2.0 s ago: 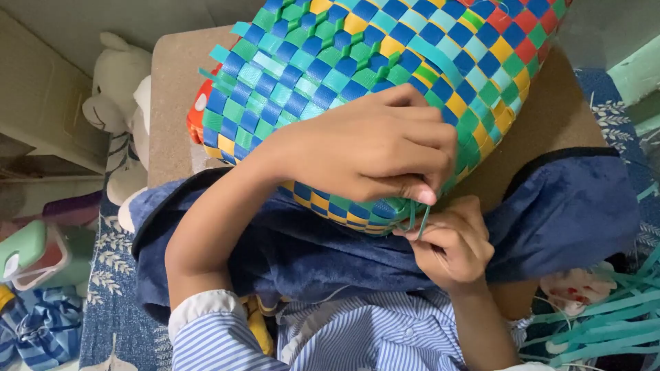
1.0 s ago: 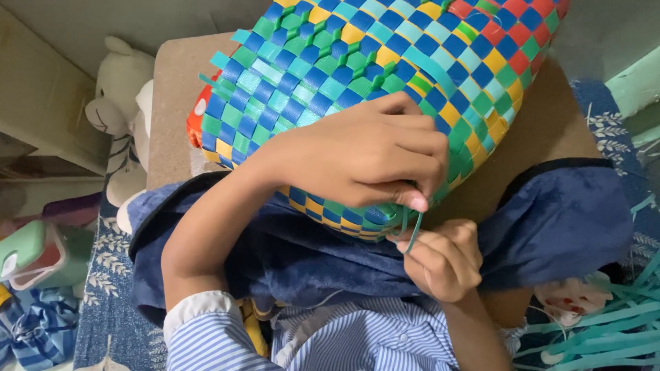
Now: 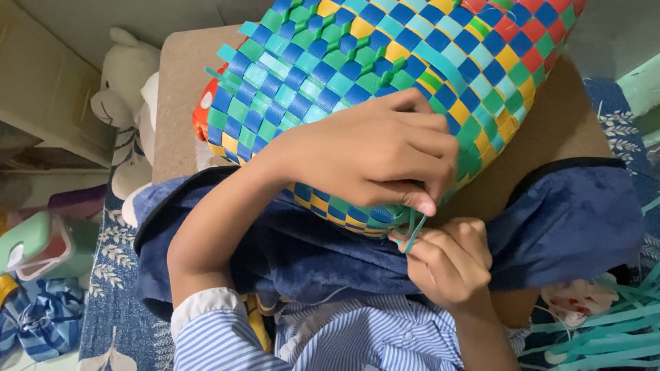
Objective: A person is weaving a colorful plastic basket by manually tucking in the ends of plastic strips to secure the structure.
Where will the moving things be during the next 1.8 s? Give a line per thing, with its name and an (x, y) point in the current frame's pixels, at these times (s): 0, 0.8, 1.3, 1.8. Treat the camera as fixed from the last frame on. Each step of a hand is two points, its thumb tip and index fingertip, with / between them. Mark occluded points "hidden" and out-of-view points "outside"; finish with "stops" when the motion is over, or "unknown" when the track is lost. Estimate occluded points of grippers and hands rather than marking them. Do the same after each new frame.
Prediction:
thin teal plastic strip: (416, 233) (425, 231) (454, 223) (504, 284)
right hand: (406, 234)/(404, 243) (404, 237)/(398, 236) (423, 242)/(426, 242) (606, 341)/(582, 351)

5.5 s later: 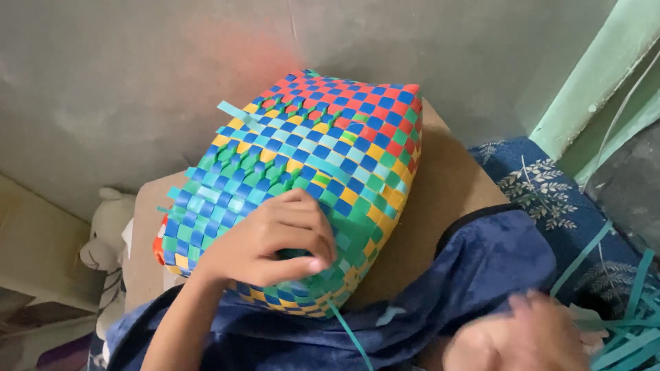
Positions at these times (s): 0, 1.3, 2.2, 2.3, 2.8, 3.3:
multicolored woven plastic basket: (304, 185) (303, 175) stops
left hand: (323, 265)/(319, 271) (257, 146)/(244, 110) (261, 149)/(241, 122) stops

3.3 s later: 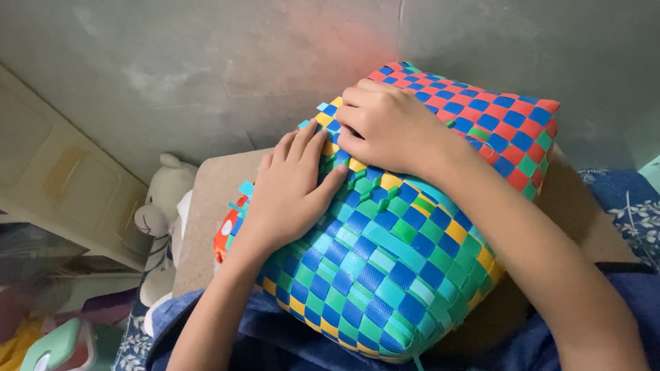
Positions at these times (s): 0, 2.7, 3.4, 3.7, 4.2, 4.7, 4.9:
multicolored woven plastic basket: (392, 206) (393, 203) (396, 225) stops
long teal plastic strip: hidden (597, 186) (484, 314) (489, 310) (509, 338) (508, 342) (510, 344)
left hand: (344, 169)/(324, 133) (297, 146)/(312, 129) (398, 304)/(413, 311) (408, 272)/(412, 292) (445, 307)/(445, 329) (452, 309)/(447, 331) (453, 313)/(451, 331)
right hand: (344, 125)/(349, 122) outside (591, 370)/(577, 357) outside/(564, 355) (498, 330)/(518, 303) (529, 358)/(533, 356) (528, 359)/(530, 361)

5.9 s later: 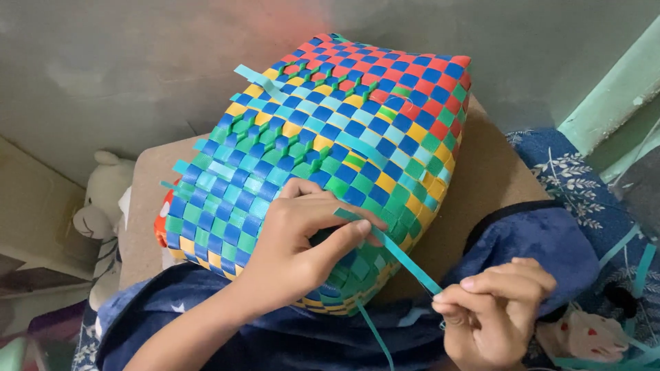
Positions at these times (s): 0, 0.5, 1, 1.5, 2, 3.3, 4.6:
long teal plastic strip: (421, 276) (412, 273) (424, 261) (211, 125) (240, 161) (435, 240) (448, 239)
left hand: (366, 226)/(378, 241) (364, 217)/(373, 235) (354, 210)/(366, 222) outside outside (279, 195)/(268, 184) (299, 184)/(281, 190)
right hand: (436, 292)/(440, 297) (421, 323)/(423, 327) (454, 295)/(451, 305) (578, 253)/(583, 252) (608, 253)/(619, 248) (554, 277)/(544, 272) (529, 259)/(535, 258)

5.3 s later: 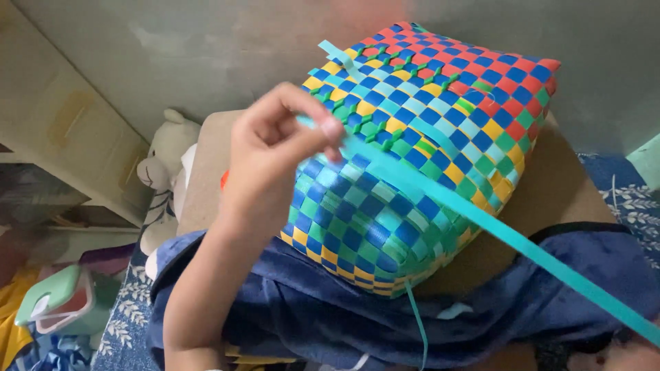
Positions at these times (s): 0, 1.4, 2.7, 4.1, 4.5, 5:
long teal plastic strip: (485, 222) (416, 277) hidden (523, 344) (526, 344) (511, 355)
left hand: (337, 134)/(327, 125) (412, 198)/(436, 172) (415, 201)/(432, 179) (418, 206)/(433, 182) (418, 208)/(434, 182) (412, 208)/(428, 182)
right hand: (638, 286)/(639, 273) (441, 301)/(438, 287) (409, 291)/(408, 284) (408, 282)/(421, 300) (408, 277)/(421, 301) (397, 279)/(407, 307)

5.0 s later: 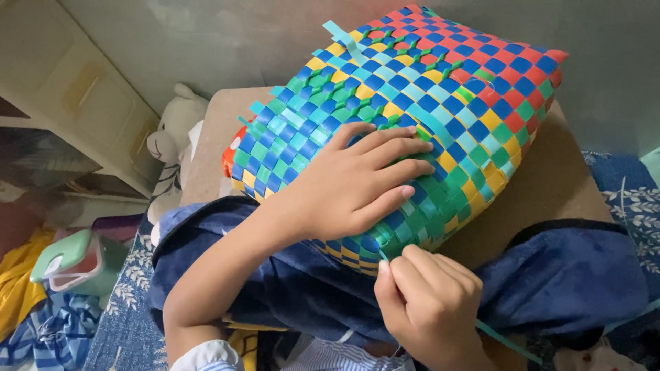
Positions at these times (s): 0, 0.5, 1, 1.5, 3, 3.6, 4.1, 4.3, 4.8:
multicolored woven plastic basket: (397, 134) (386, 130) (394, 130) (419, 134) (417, 139) (416, 136) (417, 137) (416, 133) (422, 139)
long teal plastic strip: (500, 338) (514, 310) (525, 289) (533, 272) (537, 265) (518, 263) (501, 265) (497, 264) (646, 297)
left hand: (409, 189)/(426, 165) (405, 185)/(420, 164) (450, 186)/(453, 162) (480, 173)/(492, 163) (335, 106)/(334, 74) (318, 52)/(341, 59) (280, 46)/(349, 66) (259, 41)/(338, 55) (279, 48)/(352, 69)
right hand: (390, 261)/(399, 288) (392, 257)/(399, 280) (444, 271)/(457, 285) (525, 280)/(532, 269) (458, 279)/(484, 238) (530, 263)/(538, 263) (502, 254)/(511, 265) (498, 256)/(503, 265) (454, 255)/(450, 246)

